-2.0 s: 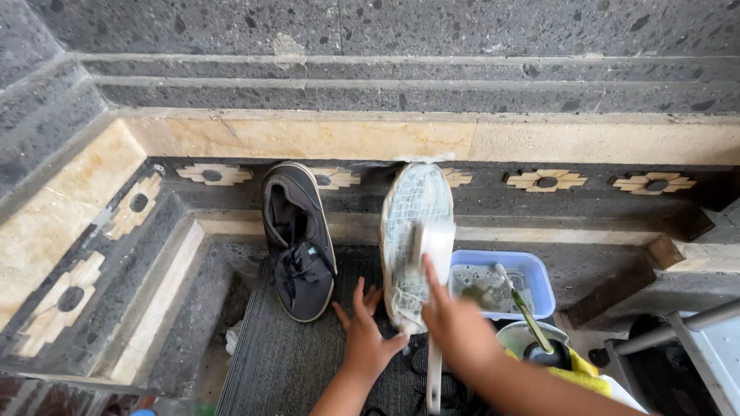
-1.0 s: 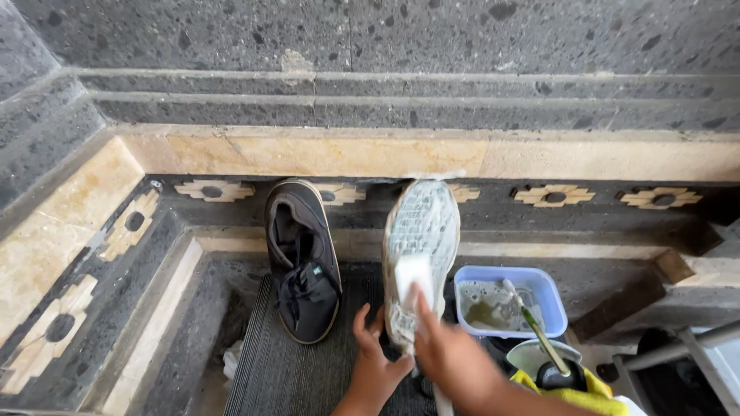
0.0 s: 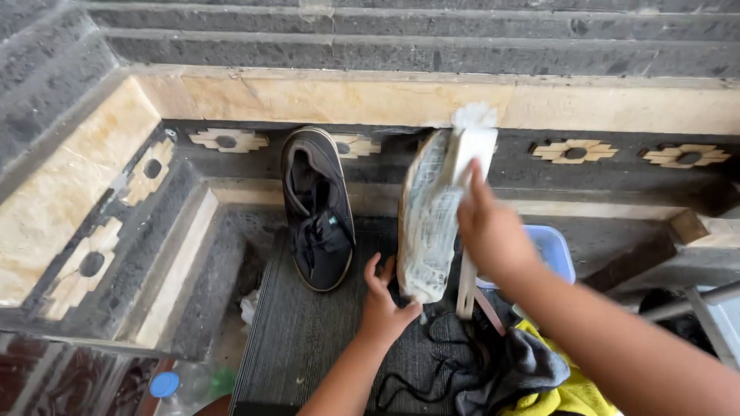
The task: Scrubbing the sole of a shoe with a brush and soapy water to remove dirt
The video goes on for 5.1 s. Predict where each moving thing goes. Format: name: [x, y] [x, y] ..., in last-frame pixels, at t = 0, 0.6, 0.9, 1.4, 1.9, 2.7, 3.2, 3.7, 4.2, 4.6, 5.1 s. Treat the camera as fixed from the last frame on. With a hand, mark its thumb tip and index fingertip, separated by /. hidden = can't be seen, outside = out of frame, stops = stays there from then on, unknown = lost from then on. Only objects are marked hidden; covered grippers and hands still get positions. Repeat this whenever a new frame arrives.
white long-handled scrub brush: [474, 162] [456, 199] [493, 140] [456, 152] [443, 185] [443, 245] [466, 180] [450, 233] [450, 219] [434, 234] [413, 243]
right hand: [465, 203]/[481, 160] [448, 243]/[465, 199] [486, 184]/[502, 146] [450, 197]/[464, 154] [440, 232]/[451, 186] [433, 306]/[450, 243] [454, 230]/[463, 190] [476, 309]/[456, 251] [455, 269]/[470, 218] [460, 302]/[439, 247] [446, 309]/[423, 247]

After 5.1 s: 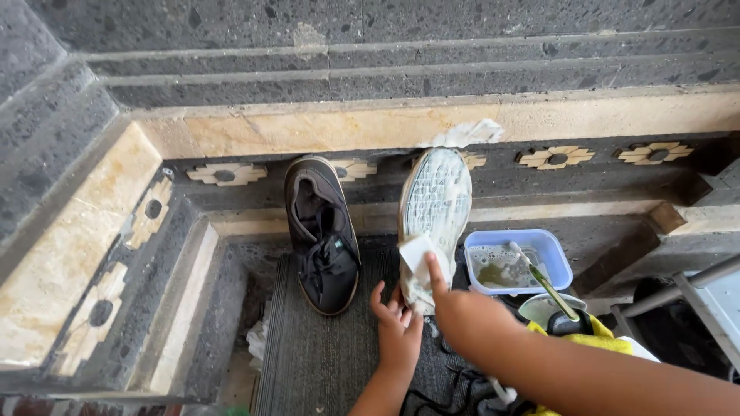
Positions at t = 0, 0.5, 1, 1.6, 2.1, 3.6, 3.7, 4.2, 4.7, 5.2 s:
white long-handled scrub brush: [421, 257] [442, 242] [436, 286] [443, 301] [445, 244] [449, 211] [458, 162] [451, 212] [450, 252] [454, 171]
right hand: [460, 318]/[431, 259] [488, 308]/[455, 263] [429, 330]/[449, 286] [440, 349]/[455, 312] [446, 292]/[442, 251] [454, 249]/[454, 221] [462, 201]/[463, 171] [452, 252]/[457, 218] [449, 293]/[454, 256] [461, 212]/[461, 178]

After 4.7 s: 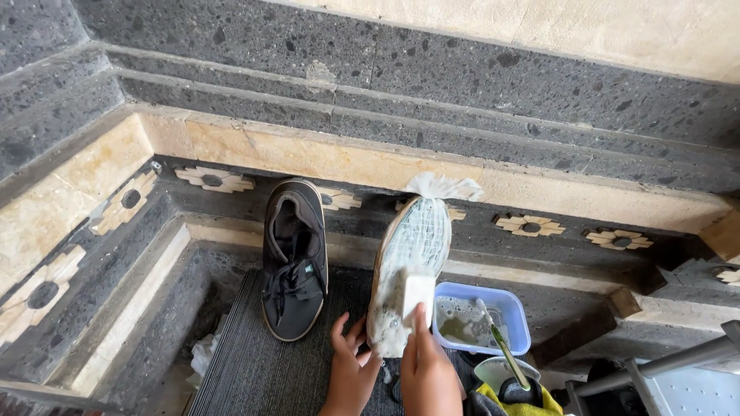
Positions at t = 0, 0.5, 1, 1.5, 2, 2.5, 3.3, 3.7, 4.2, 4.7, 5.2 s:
white long-handled scrub brush: [417, 300] [434, 223] [442, 210] [430, 227] [423, 237] [417, 265] [433, 257] [448, 228] [443, 279] [415, 344] [419, 352]
right hand: [409, 342]/[421, 305] [434, 263]/[440, 230] [474, 273]/[451, 235] [428, 276]/[433, 235] [422, 281]/[429, 247] [414, 308]/[426, 275] [429, 298]/[443, 263] [445, 266]/[448, 237] [448, 314]/[451, 284] [410, 382]/[433, 350] [435, 406]/[429, 358]

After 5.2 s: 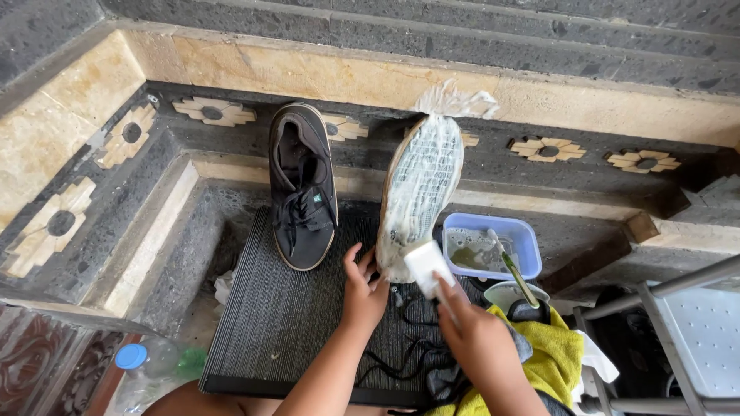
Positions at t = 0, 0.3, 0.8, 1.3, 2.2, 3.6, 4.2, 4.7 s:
white long-handled scrub brush: [429, 270] [429, 262] [428, 213] [414, 265] [418, 261] [467, 151] [455, 133] [434, 149]
left hand: [389, 276]/[362, 248] [386, 276]/[361, 247] [387, 277]/[365, 249] [393, 276]/[364, 248] [396, 272]/[366, 238] [388, 265]/[374, 229] [395, 262]/[365, 232] [394, 263]/[364, 230]
right hand: [445, 318]/[439, 275] [461, 301]/[436, 273] [461, 235]/[432, 207] [454, 278]/[425, 251] [450, 274]/[420, 264] [487, 170]/[477, 156] [473, 158]/[467, 144] [452, 174]/[448, 177]

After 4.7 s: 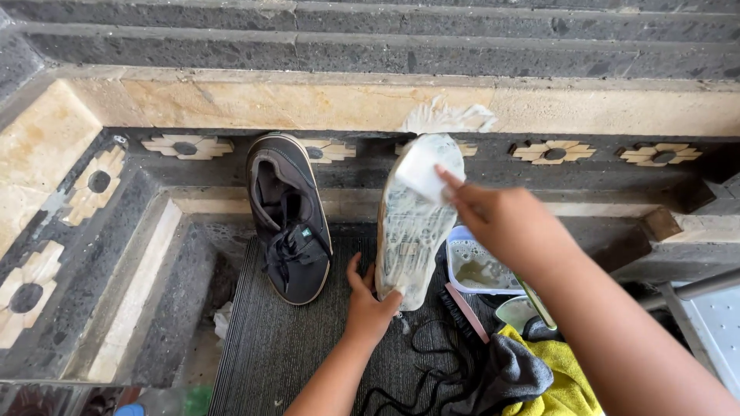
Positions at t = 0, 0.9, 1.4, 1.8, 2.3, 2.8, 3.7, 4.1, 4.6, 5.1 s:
white long-handled scrub brush: [425, 177] [429, 193] [423, 222] [429, 218] [430, 232] [441, 226] [407, 247] [402, 246] [417, 244] [427, 199]
left hand: [395, 292]/[361, 256] [400, 295]/[360, 258] [399, 299]/[361, 261] [396, 297]/[363, 262] [396, 300]/[361, 260] [392, 302]/[360, 257] [391, 297]/[347, 253] [390, 298]/[349, 252] [386, 298]/[349, 253] [412, 290]/[367, 238]
right hand: [448, 205]/[444, 204] [461, 230]/[450, 216] [455, 241]/[439, 225] [463, 247]/[443, 226] [467, 254]/[451, 239] [475, 242]/[469, 234] [449, 270]/[429, 250] [437, 265]/[414, 247] [454, 266]/[434, 247] [457, 228]/[440, 208]

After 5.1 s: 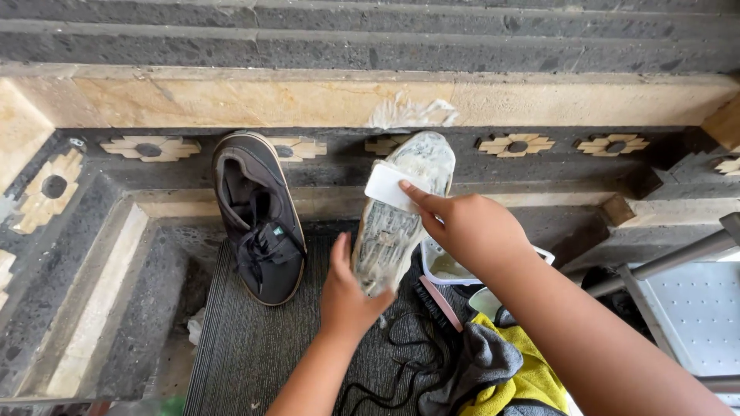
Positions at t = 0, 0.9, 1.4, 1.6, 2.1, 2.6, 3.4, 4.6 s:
white long-handled scrub brush: [395, 190] [400, 210] [425, 253] [417, 272] [417, 278] [422, 244] [427, 186] [435, 231]
sneaker with soapy white sole: [400, 216] [365, 208] [372, 210] stops
left hand: [387, 281]/[341, 232] [391, 271]/[334, 244] [406, 295]/[350, 272] [395, 291]/[360, 277] [390, 293]/[360, 279] [392, 296]/[363, 279] [393, 295]/[364, 285] [393, 294]/[355, 277]
right hand: [425, 216]/[409, 199] [432, 233]/[413, 209] [450, 269]/[434, 249] [440, 285]/[426, 271] [441, 286]/[423, 302] [448, 244]/[432, 273] [455, 187]/[432, 225] [459, 250]/[453, 276]

